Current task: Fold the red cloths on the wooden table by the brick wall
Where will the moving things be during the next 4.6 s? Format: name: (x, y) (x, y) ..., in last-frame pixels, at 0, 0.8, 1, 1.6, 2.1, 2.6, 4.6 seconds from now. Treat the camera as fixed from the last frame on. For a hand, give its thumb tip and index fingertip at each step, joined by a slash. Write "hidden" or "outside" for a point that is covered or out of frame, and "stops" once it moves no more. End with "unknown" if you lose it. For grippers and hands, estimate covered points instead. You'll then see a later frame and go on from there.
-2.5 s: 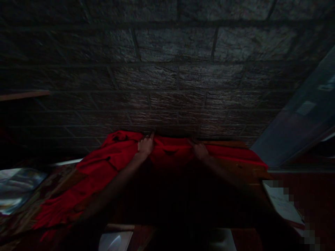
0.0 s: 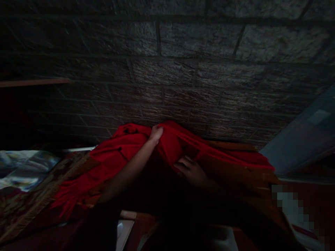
red fringed scarf: (178, 146) (179, 148) (179, 147) (180, 146) (185, 144) (185, 145) (191, 149)
left hand: (164, 127)/(167, 125) (159, 136)/(163, 132) (159, 137)/(163, 133) (158, 138)/(162, 131) (158, 138)/(161, 131) (156, 138)/(159, 131) (165, 137)/(163, 129)
right hand: (177, 171)/(172, 166) (179, 174)/(172, 170) (182, 169)/(174, 161) (204, 153)/(194, 144) (214, 139)/(208, 128) (210, 147)/(203, 137) (240, 158)/(237, 150)

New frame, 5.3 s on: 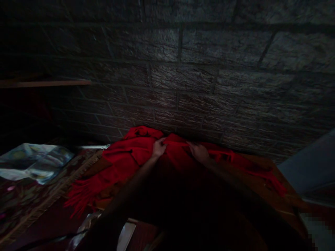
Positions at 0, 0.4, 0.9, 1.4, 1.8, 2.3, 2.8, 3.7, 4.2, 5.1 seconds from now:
red fringed scarf: (186, 155) (186, 154) (191, 153) (190, 157) (188, 155) (194, 153) (197, 154) (211, 155) (214, 155) (220, 154)
left hand: (167, 143)/(169, 139) (166, 143)/(168, 137) (167, 144)/(169, 137) (167, 143)/(170, 136) (167, 143)/(170, 136) (167, 142)/(170, 137) (167, 142)/(170, 137) (194, 149)/(195, 142) (208, 146)/(206, 141) (220, 150)/(220, 140)
right hand: (191, 146)/(186, 140) (195, 153)/(188, 146) (207, 152)/(198, 146) (184, 153)/(184, 154) (191, 151)/(190, 155) (299, 169)/(294, 177) (173, 172)/(173, 158) (235, 162)/(229, 151) (227, 164)/(222, 147) (228, 155)/(224, 146)

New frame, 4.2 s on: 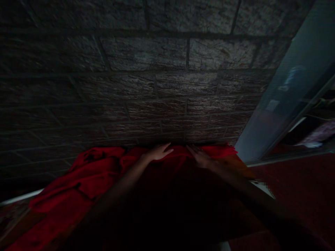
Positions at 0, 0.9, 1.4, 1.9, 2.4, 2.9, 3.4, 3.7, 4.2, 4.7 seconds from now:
red fringed scarf: (181, 157) (185, 154) (184, 157) (184, 159) (185, 158) (184, 158) (183, 156) (183, 155) (175, 157) (173, 156)
left hand: (172, 151)/(171, 145) (183, 151)/(182, 141) (189, 151)/(187, 145) (188, 152)/(189, 148) (188, 154)/(188, 147) (185, 154)/(186, 146) (175, 156)/(178, 148) (170, 153)/(176, 145) (144, 152)/(145, 143) (124, 155)/(125, 151)
right hand: (194, 162)/(187, 147) (193, 153)/(189, 146) (212, 154)/(209, 150) (224, 162)/(220, 158) (234, 160)/(223, 153) (219, 163)/(211, 152) (191, 159)/(185, 150) (200, 159)/(192, 152) (226, 160)/(218, 150) (229, 161)/(220, 153)

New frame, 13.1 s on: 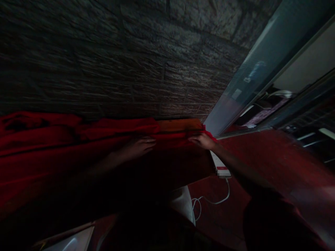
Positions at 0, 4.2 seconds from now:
red fringed scarf: (115, 148) (137, 144)
left hand: (153, 148)/(157, 145) (73, 165)/(83, 145)
right hand: (190, 141)/(186, 141) (191, 132)/(186, 128)

